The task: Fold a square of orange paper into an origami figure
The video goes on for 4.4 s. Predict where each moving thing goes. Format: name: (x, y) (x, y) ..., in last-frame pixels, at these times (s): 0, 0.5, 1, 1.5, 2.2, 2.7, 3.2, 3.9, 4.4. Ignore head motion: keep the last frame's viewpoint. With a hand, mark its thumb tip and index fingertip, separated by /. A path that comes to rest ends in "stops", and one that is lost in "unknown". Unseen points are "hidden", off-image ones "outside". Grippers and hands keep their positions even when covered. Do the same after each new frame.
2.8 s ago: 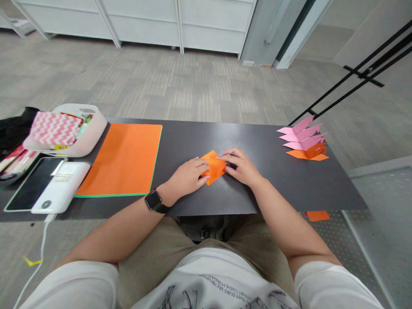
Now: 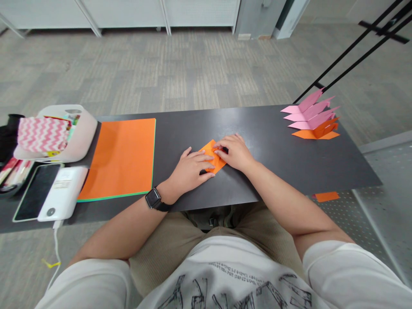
left hand: (212, 173)/(214, 171) (214, 173)/(217, 166) (214, 173)/(217, 166) (215, 173)/(217, 165) (215, 173)/(217, 162) (215, 173)/(218, 160) (215, 174)/(217, 161) (208, 163)/(216, 162) (209, 165)/(216, 162)
right hand: (217, 151)/(214, 151) (219, 149)/(214, 147) (219, 149)/(214, 148) (218, 149)/(214, 148) (218, 149)/(213, 148) (223, 162)/(217, 159) (230, 155)/(222, 150) (226, 170)/(217, 161) (227, 178)/(213, 171)

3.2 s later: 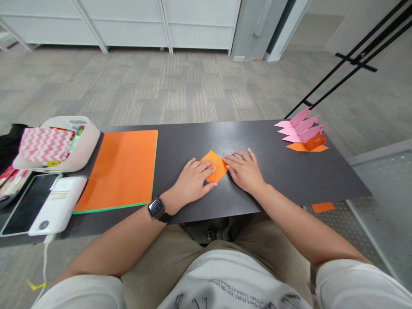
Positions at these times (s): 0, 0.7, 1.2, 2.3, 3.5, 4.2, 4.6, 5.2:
left hand: (215, 184)/(216, 172) (208, 174)/(215, 173) (208, 175)/(216, 173) (211, 177)/(216, 172) (215, 185)/(216, 172) (206, 159)/(212, 160) (203, 161)/(204, 156) (202, 161)/(202, 158)
right hand: (229, 166)/(221, 161) (225, 180)/(216, 171) (226, 188)/(213, 181) (225, 198)/(215, 185) (226, 168)/(218, 165) (217, 159)/(216, 156) (217, 160)/(214, 156) (215, 161)/(211, 151)

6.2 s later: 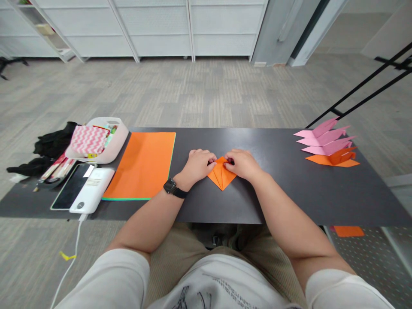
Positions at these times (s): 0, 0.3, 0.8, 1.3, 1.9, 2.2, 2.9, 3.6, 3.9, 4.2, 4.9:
left hand: (213, 163)/(215, 164) (211, 164)/(214, 165) (214, 164)/(214, 166) (213, 173)/(218, 166) (220, 171)/(219, 169) (221, 170)/(217, 171) (219, 171)/(216, 169) (209, 160)/(214, 159) (211, 162)/(213, 157) (213, 164)/(216, 160) (212, 167)/(219, 160)
right hand: (227, 164)/(226, 164) (226, 163)/(226, 164) (228, 164)/(226, 165) (230, 172)/(225, 167) (231, 173)/(225, 166) (228, 176)/(224, 168) (228, 176)/(223, 167) (230, 165)/(224, 160) (229, 161)/(222, 157) (229, 159)/(226, 156) (228, 164)/(221, 161)

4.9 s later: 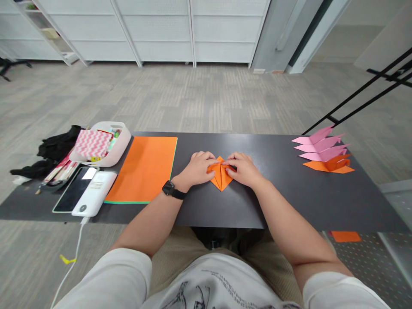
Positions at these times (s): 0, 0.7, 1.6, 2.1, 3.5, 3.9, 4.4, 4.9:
left hand: (213, 171)/(220, 165) (212, 173)/(220, 170) (211, 172)/(212, 175) (214, 174)/(222, 176) (223, 173)/(225, 172) (221, 171)/(225, 171) (221, 169)/(223, 171) (218, 163)/(220, 166)
right hand: (228, 169)/(222, 166) (235, 169)/(230, 172) (241, 166)/(234, 169) (234, 171)/(229, 169) (233, 167)/(231, 169) (232, 167)/(231, 170) (225, 177)/(221, 162) (232, 173)/(226, 149)

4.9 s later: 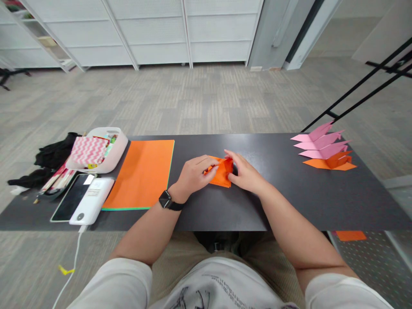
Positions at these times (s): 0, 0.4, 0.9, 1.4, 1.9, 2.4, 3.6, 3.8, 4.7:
left hand: (215, 166)/(218, 168) (215, 169)/(217, 170) (217, 175)/(217, 164) (210, 168)/(211, 170) (210, 171)/(208, 173) (212, 167)/(210, 171) (212, 166)/(220, 160) (211, 164)/(215, 157) (213, 169)/(211, 168)
right hand: (230, 175)/(223, 151) (228, 169)/(225, 162) (229, 169)/(223, 166) (225, 170)/(221, 170) (226, 171)/(221, 161) (220, 177)/(219, 175) (220, 175)/(219, 166) (222, 175)/(220, 170) (239, 177)/(232, 176)

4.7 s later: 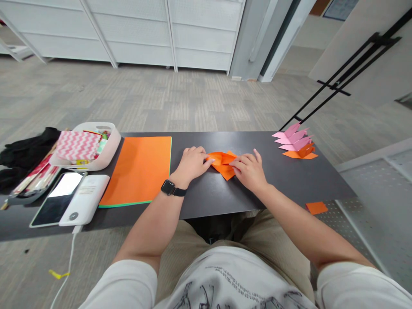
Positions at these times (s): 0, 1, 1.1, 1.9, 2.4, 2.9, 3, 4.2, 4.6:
left hand: (213, 160)/(209, 161) (216, 174)/(220, 174) (219, 175)/(220, 175) (220, 170)/(220, 167) (217, 166)/(220, 161) (221, 184)/(222, 173) (221, 183)/(222, 173) (209, 165)/(210, 162) (206, 169)/(206, 167)
right hand: (235, 166)/(229, 166) (235, 178)/(227, 172) (233, 180)/(226, 175) (231, 178)/(226, 174) (230, 179)/(225, 171) (231, 179)/(225, 169) (231, 178)/(225, 168) (226, 175)/(221, 168) (227, 175)/(221, 169)

